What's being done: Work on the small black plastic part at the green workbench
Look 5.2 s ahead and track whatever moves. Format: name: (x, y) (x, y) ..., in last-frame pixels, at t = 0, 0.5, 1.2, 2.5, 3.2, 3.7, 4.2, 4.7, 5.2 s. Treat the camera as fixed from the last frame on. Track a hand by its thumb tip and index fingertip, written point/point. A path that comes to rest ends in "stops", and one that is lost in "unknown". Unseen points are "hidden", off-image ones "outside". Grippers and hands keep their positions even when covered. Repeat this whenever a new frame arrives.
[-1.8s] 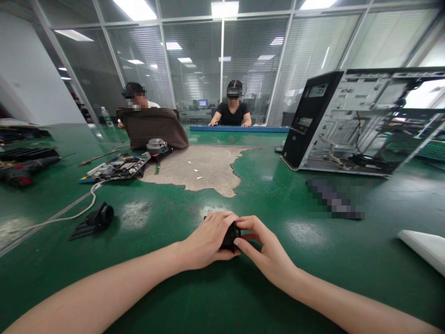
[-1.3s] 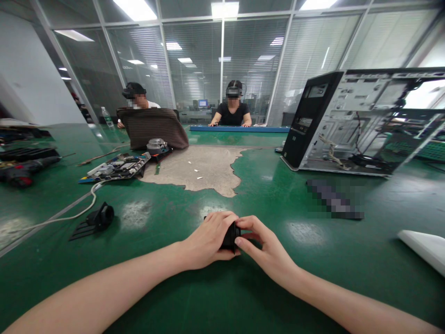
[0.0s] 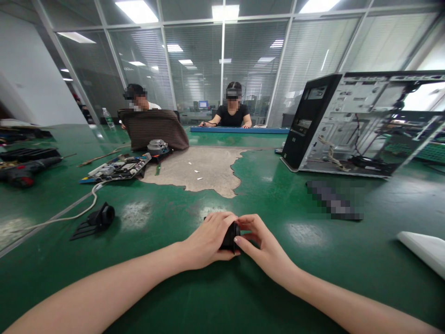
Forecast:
right hand: (238, 236)/(237, 224) (239, 238)/(237, 229) (238, 240)/(236, 224) (237, 240)/(234, 226) (238, 242)/(233, 226) (237, 240)/(234, 224) (239, 242)/(237, 229) (240, 243)/(236, 236) (238, 244)/(235, 230)

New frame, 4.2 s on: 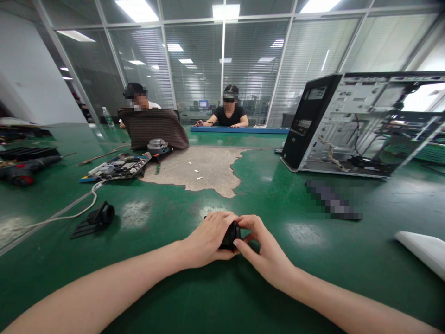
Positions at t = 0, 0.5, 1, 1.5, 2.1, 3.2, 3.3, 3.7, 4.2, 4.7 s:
small black plastic housing: (228, 236) (228, 236) (228, 236) (228, 236) (228, 236) (228, 236) (228, 236) (228, 235) (227, 234) (140, 265)
left hand: (232, 251)/(241, 221) (232, 250)/(241, 220) (231, 250)/(241, 221) (234, 251)/(241, 221) (233, 250)/(241, 221) (231, 251)/(241, 221) (231, 250)/(241, 221) (234, 250)/(241, 220) (236, 252)/(236, 215) (150, 271)/(160, 255)
right hand: (239, 241)/(237, 228) (240, 242)/(236, 235) (238, 243)/(235, 229) (238, 241)/(233, 226) (238, 242)/(233, 225) (239, 242)/(235, 225) (239, 243)/(235, 225) (239, 240)/(236, 225) (235, 234)/(240, 225) (252, 231)/(252, 232)

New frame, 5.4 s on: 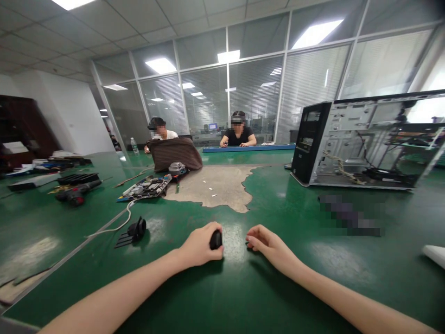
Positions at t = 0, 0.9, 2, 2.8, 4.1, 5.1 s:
small black plastic housing: (216, 240) (248, 241) stops
left hand: (221, 250)/(224, 235) (258, 260)/(256, 228) (256, 257)/(257, 229) stops
right hand: (249, 236)/(249, 237) (252, 244)/(252, 237) (253, 239)/(251, 234) (254, 246)/(251, 237) (255, 242)/(251, 236) (255, 245)/(251, 235)

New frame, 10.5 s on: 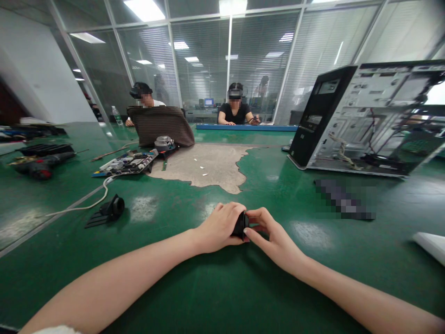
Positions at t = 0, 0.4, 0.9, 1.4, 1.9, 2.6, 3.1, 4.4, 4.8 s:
right hand: (247, 229)/(245, 218) (249, 228)/(248, 217) (249, 230)/(248, 226) (248, 230)/(245, 225) (249, 232)/(245, 223) (249, 229)/(246, 218) (249, 233)/(245, 225) (250, 232)/(246, 219) (249, 238)/(245, 224)

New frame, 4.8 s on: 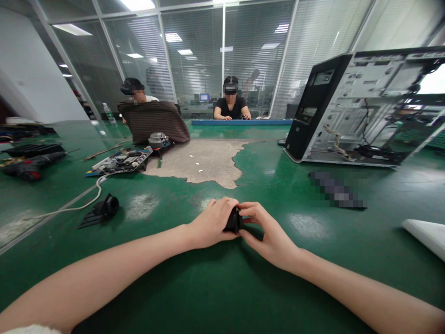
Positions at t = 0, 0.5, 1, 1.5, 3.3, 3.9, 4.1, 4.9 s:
small black plastic housing: (232, 221) (230, 221) (225, 215) (228, 222) (103, 241) (242, 215) (240, 223) (236, 227)
round black plastic cap: (238, 220) (238, 220) (250, 220) (249, 227) hidden hidden hidden hidden
left hand: (238, 235)/(242, 209) (239, 235)/(241, 209) (236, 229)/(233, 203) (237, 243)/(239, 208) (119, 239)/(118, 225) (250, 232)/(252, 197) (246, 238)/(254, 205) (246, 245)/(248, 207)
right hand: (243, 231)/(238, 218) (241, 227)/(238, 218) (245, 221)/(244, 209) (247, 240)/(241, 209) (251, 224)/(247, 223) (247, 217)/(245, 207) (247, 229)/(245, 215) (245, 228)/(243, 219)

